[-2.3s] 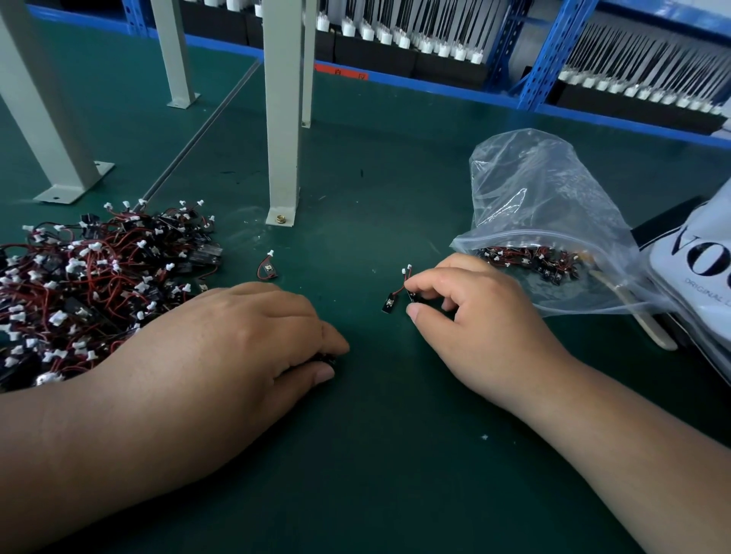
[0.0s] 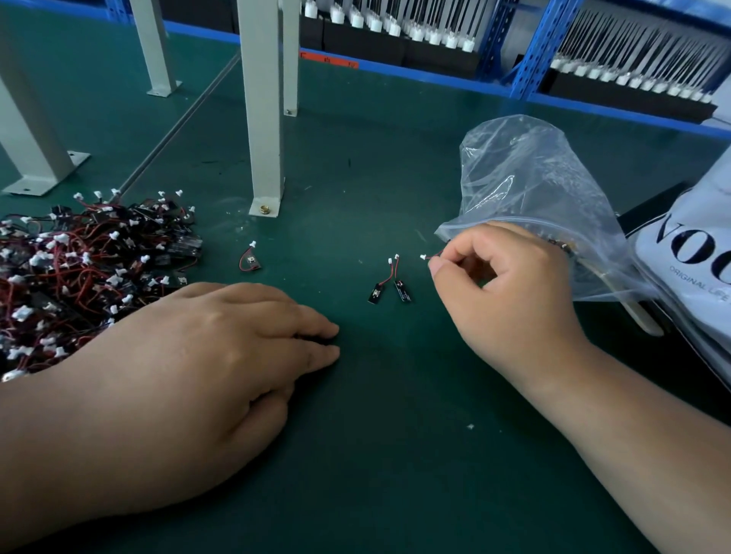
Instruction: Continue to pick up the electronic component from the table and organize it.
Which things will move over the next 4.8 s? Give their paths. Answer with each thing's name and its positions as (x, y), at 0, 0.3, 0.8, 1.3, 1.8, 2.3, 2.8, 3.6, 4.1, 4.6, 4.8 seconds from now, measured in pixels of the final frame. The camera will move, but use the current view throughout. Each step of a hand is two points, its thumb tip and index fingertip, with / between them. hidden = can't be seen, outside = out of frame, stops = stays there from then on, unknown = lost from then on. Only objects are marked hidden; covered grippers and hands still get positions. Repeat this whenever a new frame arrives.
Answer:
small black circuit board with red wire and white plug: (434, 264) hidden hidden hidden (428, 274) (428, 274) (428, 274) (428, 274) (428, 274) (420, 288) (417, 287)
small black circuit board with red wire and white plug: hidden hidden hidden hidden hidden (324, 349) (323, 339) (446, 266) (449, 285) (453, 292) (450, 294)
handful of small wired circuit boards: hidden hidden hidden hidden hidden (301, 365) (278, 347) (280, 363) (286, 361) stops
left hand: (325, 385)/(345, 363) (294, 374)/(313, 358) (295, 365)/(296, 365) (300, 350)/(296, 361) (293, 364)/(301, 348) (299, 361)/(306, 349) (308, 365)/(318, 339) (285, 384)/(294, 352) (288, 379)/(294, 363) (300, 377)/(297, 366) (298, 377)/(296, 365)
right hand: (442, 260)/(451, 273) (431, 268)/(464, 299) (405, 282)/(446, 306) (402, 277)/(430, 296) (336, 386)/(342, 371) (343, 377)/(347, 370) (353, 361)/(345, 364) (484, 293)/(463, 294) (480, 290)/(455, 279) (451, 295)/(428, 296) (447, 295)/(425, 297)

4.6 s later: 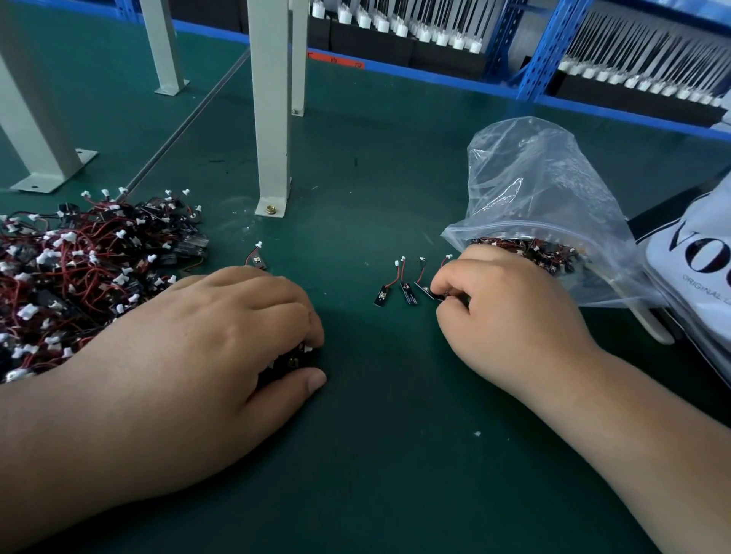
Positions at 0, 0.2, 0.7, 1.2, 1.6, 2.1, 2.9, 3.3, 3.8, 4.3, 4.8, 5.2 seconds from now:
small black circuit board with red wire and white plug: (460, 296) (457, 298) (441, 285) (441, 287) stops
small black circuit board with red wire and white plug: hidden hidden hidden hidden (323, 389) (329, 373) (342, 382) (342, 379) (337, 369) (364, 345) (400, 299) (439, 263)
handful of small wired circuit boards: (291, 361) (292, 361) (291, 368) (294, 376) (296, 382) (289, 379) (292, 375) (294, 374) (289, 366) (286, 368) (289, 368) (298, 364)
left hand: (305, 379)/(303, 369) (303, 379)/(302, 368) (293, 386)/(302, 368) (288, 389)/(290, 387) (290, 396)/(296, 384) (289, 393)/(288, 388) (303, 380)/(291, 384) (290, 391)/(292, 385) (288, 380)/(286, 371) (323, 379)/(308, 379) (321, 378)/(327, 368) (277, 389)/(297, 368)
right hand: (458, 298)/(434, 299) (454, 298)/(432, 300) (441, 286)/(433, 297) (397, 328)/(391, 335) (390, 332)/(392, 340) (351, 395)/(352, 366) (347, 378)/(353, 377) (347, 374)/(358, 375) (343, 384)/(343, 368) (379, 339)/(392, 348) (414, 300)/(421, 315) (446, 273)/(452, 286)

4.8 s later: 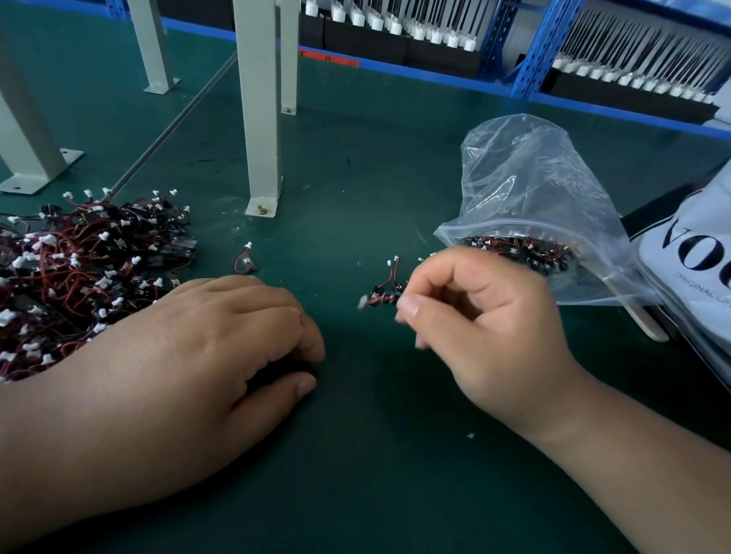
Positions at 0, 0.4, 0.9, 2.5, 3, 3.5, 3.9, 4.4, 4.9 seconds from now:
small black circuit board with red wire and white plug: (391, 299) (431, 262) (431, 282) (434, 290) stops
small black circuit board with red wire and white plug: hidden hidden hidden (338, 388) (328, 394) (320, 394) (316, 390) (358, 336) (385, 310)
handful of small wired circuit boards: (278, 371) (287, 367) (299, 362) hidden hidden (288, 392) (283, 394) (296, 378) (301, 372)
left hand: (311, 381)/(317, 371) (268, 393)/(287, 371) (284, 380)/(295, 367) unknown
right hand: (407, 300)/(413, 315) (439, 272)/(445, 285) (430, 291)/(426, 266) (361, 370)/(342, 357) (343, 387)/(347, 383) (307, 410)/(328, 391) (319, 391)/(343, 401) (348, 343)/(364, 364) (375, 314)/(390, 342)

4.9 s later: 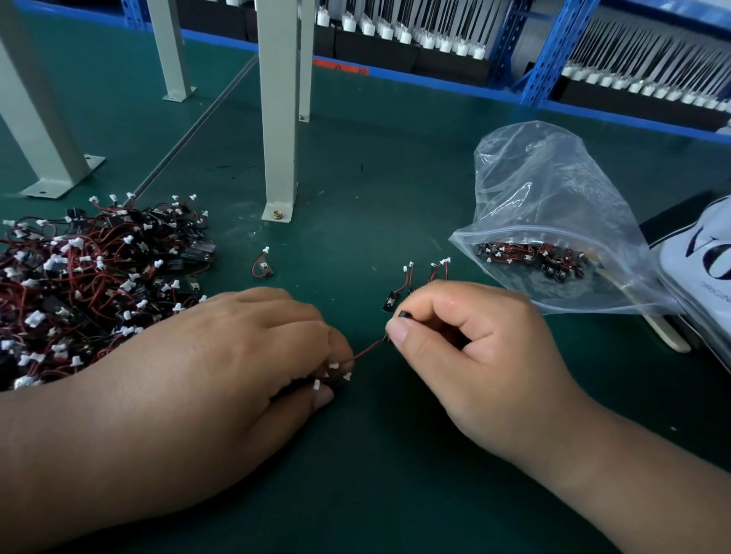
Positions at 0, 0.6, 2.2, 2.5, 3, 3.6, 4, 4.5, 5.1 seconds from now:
small black circuit board with red wire and white plug: (403, 316) (418, 295) (394, 331) stops
tangled pair of small wired circuit boards: hidden hidden hidden hidden (356, 383) (381, 337) (423, 320) stops
handful of small wired circuit boards: (320, 377) (308, 384) hidden hidden hidden (321, 392) (314, 394) (307, 400) (293, 409)
left hand: (309, 392)/(304, 391) (280, 403)/(293, 391) unknown
right hand: (394, 320)/(408, 348) (424, 295)/(419, 307) unknown

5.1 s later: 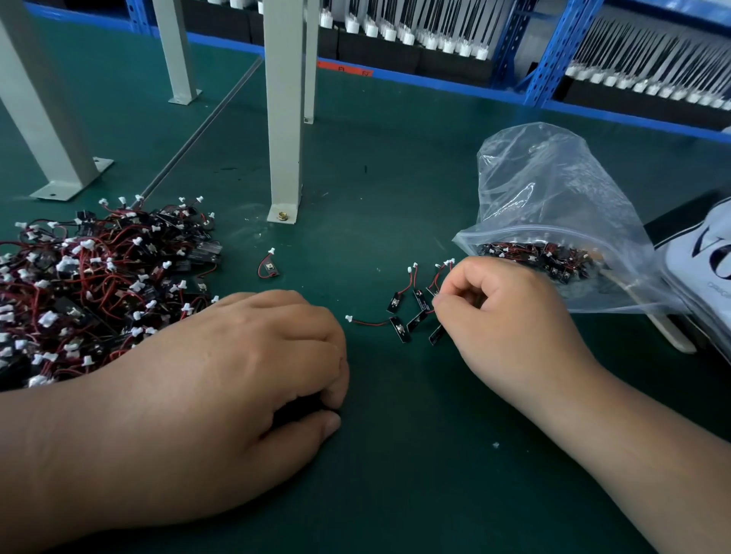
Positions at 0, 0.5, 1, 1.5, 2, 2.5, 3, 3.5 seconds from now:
tangled pair of small wired circuit boards: (428, 324) (430, 322) (433, 321) (428, 310) (431, 321) (418, 316) (413, 316) (418, 319)
handful of small wired circuit boards: (299, 408) (301, 405) (303, 401) hidden hidden hidden (314, 395) (305, 402)
left hand: (305, 414)/(307, 404) (309, 415)/(309, 405) (308, 415)/(306, 410) (352, 396)/(331, 405) (347, 372)/(330, 380) (314, 417)/(306, 412) (315, 427)/(306, 414) (308, 417)/(314, 398)
right hand: (448, 301)/(447, 311) (448, 298)/(428, 299) (450, 289)/(430, 292) (449, 302)/(427, 301) (459, 302)/(433, 293) (437, 308)/(410, 290) (436, 317)/(415, 320) (444, 316)/(422, 318)

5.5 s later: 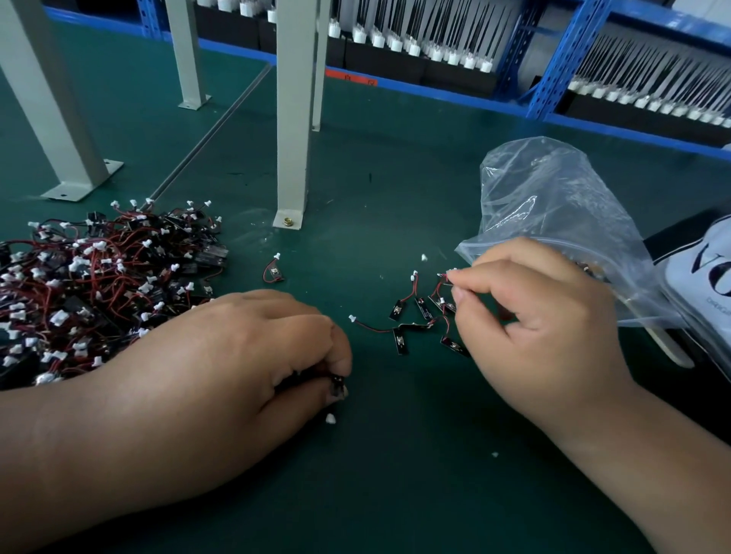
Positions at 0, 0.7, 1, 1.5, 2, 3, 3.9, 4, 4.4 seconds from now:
small black circuit board with red wire and white plug: (449, 278) (466, 346) stops
small black circuit board with red wire and white plug: (338, 386) (356, 365) (357, 372) (378, 361) (476, 296) (479, 344) stops
left hand: (314, 402)/(313, 398) (351, 386)/(330, 384) (352, 388)/(336, 382) (348, 398)/(337, 384) (333, 393)/(338, 377) (336, 380)/(328, 386) stops
right hand: (475, 279)/(461, 284) (489, 299)/(474, 315) (398, 334)/(393, 316) (396, 345)/(399, 363) (481, 293)/(478, 288) (501, 319)/(480, 305) (480, 332)/(444, 297) (507, 332)/(454, 290) (475, 350)/(451, 264)

